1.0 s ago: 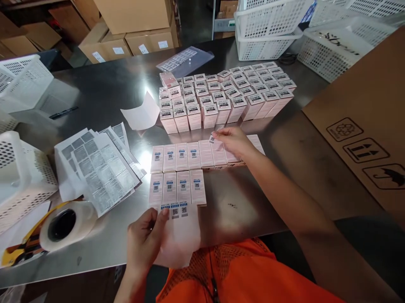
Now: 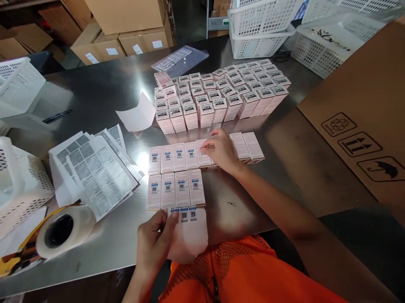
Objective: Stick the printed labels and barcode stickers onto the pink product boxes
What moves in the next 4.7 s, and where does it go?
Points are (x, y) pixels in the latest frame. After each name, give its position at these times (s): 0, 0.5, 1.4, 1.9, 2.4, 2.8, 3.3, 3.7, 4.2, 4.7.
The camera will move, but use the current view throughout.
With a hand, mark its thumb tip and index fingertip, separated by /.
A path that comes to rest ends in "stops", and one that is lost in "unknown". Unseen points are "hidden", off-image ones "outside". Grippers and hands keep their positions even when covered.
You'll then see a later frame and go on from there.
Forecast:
white QR sticker backing sheet: (187, 234) (191, 228) (188, 227) (191, 237) (197, 226) (199, 232) (198, 230) (198, 228) (211, 228) (198, 223)
blue QR code sticker: (193, 214) (197, 201) (215, 148) stops
blue QR code sticker: (184, 215) (187, 202) (184, 210) (189, 211) (196, 205) (232, 141) (228, 146) (227, 146) (230, 147) (230, 147)
blue QR code sticker: (175, 212) (177, 199) (175, 206) (180, 207) (185, 200) (185, 200) (184, 201) (185, 201) (203, 196) (244, 143)
left hand: (174, 211)/(162, 235) (174, 199)/(166, 222) (176, 206)/(165, 228) (180, 207)/(169, 230) (181, 200)/(173, 223) (185, 203)/(175, 224) (184, 203)/(175, 224) (186, 203)/(176, 224) (200, 209)/(184, 228) (196, 214)/(183, 235)
right hand: (201, 148)/(202, 141) (192, 209)/(195, 208) (210, 144)/(217, 149) (211, 147)/(211, 132) (196, 206)/(199, 203) (231, 136)/(236, 140) (227, 140)/(231, 144) (226, 143)/(232, 133) (204, 197)/(207, 190) (240, 139)/(250, 142)

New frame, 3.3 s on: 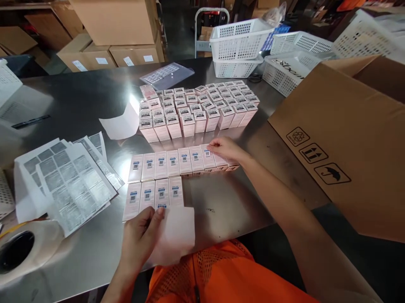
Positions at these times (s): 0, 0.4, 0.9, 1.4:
white QR sticker backing sheet: (173, 236) (173, 233) (185, 231) (174, 228)
blue QR code sticker: (162, 207) (162, 206) (177, 200) (222, 151)
left hand: (161, 208)/(150, 231) (163, 208)/(152, 231) (175, 213)/(158, 234) (172, 219)/(158, 242)
right hand: (207, 148)/(211, 152) (206, 151)/(211, 141) (177, 200)/(182, 194) (218, 148)/(227, 150)

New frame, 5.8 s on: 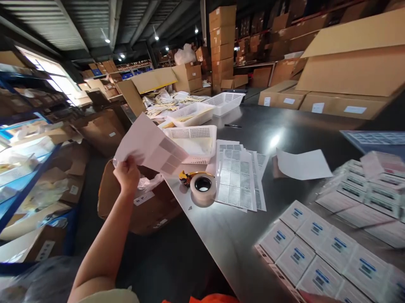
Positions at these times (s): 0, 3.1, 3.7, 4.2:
partly used silver label sheet: (151, 146) (243, 199) outside hidden
left hand: (132, 156)/(136, 156) (237, 184)/(237, 182) outside outside

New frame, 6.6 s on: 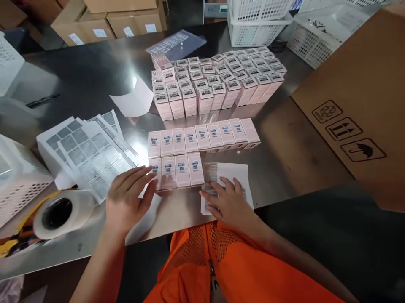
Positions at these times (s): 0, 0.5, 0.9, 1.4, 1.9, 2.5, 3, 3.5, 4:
partly used silver label sheet: (227, 187) (232, 189) (232, 189) (232, 189) (232, 189) (228, 191) (223, 175) (229, 176) (229, 176)
white sheet of tiny text stickers: (133, 101) (136, 97) (126, 129) (109, 281) (145, 231) (171, 213) (232, 246) (227, 224) (224, 217)
left hand: (152, 182)/(156, 175) (139, 114)/(134, 106) (93, 92)/(95, 103) (52, 189)/(74, 204) (157, 187)/(171, 177) (159, 215)/(156, 203) (228, 205)/(226, 200) (222, 198)/(220, 197) (220, 196)/(220, 197)
right hand: (210, 205)/(201, 192) (238, 212)/(231, 196) (272, 201)/(281, 184) (187, 260)/(169, 180) (201, 217)/(193, 199) (221, 200)/(222, 176) (229, 189)/(224, 172) (233, 210)/(229, 206) (234, 204)/(230, 205)

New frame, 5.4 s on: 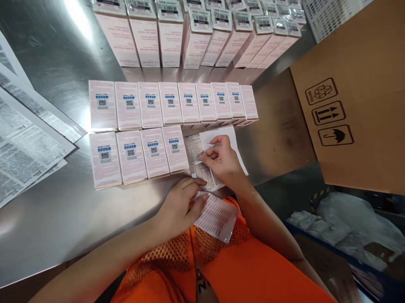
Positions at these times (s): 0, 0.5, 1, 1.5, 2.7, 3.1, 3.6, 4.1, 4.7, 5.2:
white sheet of tiny text stickers: (216, 216) (217, 221) (210, 228) (209, 226) (207, 227) (206, 226) (209, 226) (211, 224) (214, 223) (216, 224)
left hand: (204, 195)/(205, 198) (203, 201)/(202, 206) (195, 213)/(196, 210) (197, 208)/(198, 204) (195, 204)/(201, 201) (195, 204)/(200, 203) (196, 204)/(203, 197) (204, 202)/(202, 203) stops
right hand: (201, 156)/(211, 145) (202, 157)/(212, 145) (215, 182)/(218, 176) (214, 185)/(215, 193) (210, 206)/(205, 206) (209, 206)/(206, 213) (227, 202)/(233, 193) (228, 181)/(239, 171) (228, 181)/(240, 174) (227, 181)/(241, 175)

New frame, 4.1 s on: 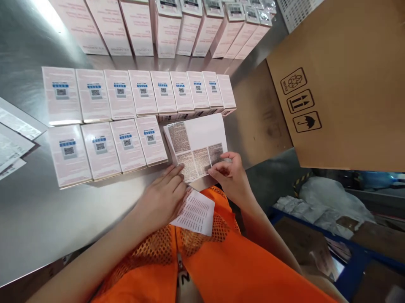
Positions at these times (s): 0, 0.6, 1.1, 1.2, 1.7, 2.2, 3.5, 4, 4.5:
partly used silver label sheet: (197, 147) (197, 147) (197, 147) (197, 146) (198, 147) (196, 147) (266, 93) (267, 66) (276, 69)
white sheet of tiny text stickers: (194, 212) (196, 211) (198, 212) (197, 212) (199, 211) (199, 211) (175, 226) (172, 214) (169, 203)
left hand: (186, 192)/(185, 193) (185, 191)/(186, 191) (186, 191)/(185, 191) (186, 190)/(185, 191) (186, 191)/(186, 191) (186, 191)/(187, 190) (151, 217)/(162, 212) unknown
right hand: (210, 169)/(220, 159) (210, 170)/(221, 162) (209, 170)/(223, 163) (212, 169)/(229, 161) (224, 163)/(223, 170) (224, 163)/(223, 169) (290, 82)/(311, 73) (284, 59)/(291, 61) (283, 70)/(309, 60)

